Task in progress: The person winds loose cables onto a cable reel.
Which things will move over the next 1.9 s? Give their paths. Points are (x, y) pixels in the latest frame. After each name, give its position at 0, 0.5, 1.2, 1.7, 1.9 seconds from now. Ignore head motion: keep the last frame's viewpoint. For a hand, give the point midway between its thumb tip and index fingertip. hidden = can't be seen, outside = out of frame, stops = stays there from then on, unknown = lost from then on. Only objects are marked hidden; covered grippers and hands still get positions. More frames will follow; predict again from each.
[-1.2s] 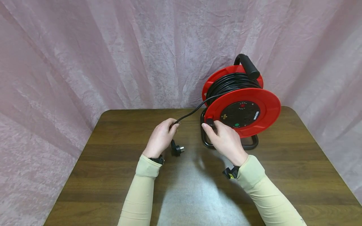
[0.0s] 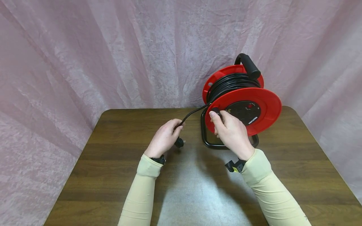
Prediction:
left hand: (182, 126) (184, 126) (186, 123) (191, 122) unknown
right hand: (211, 118) (217, 111) (227, 106) (235, 105) unknown

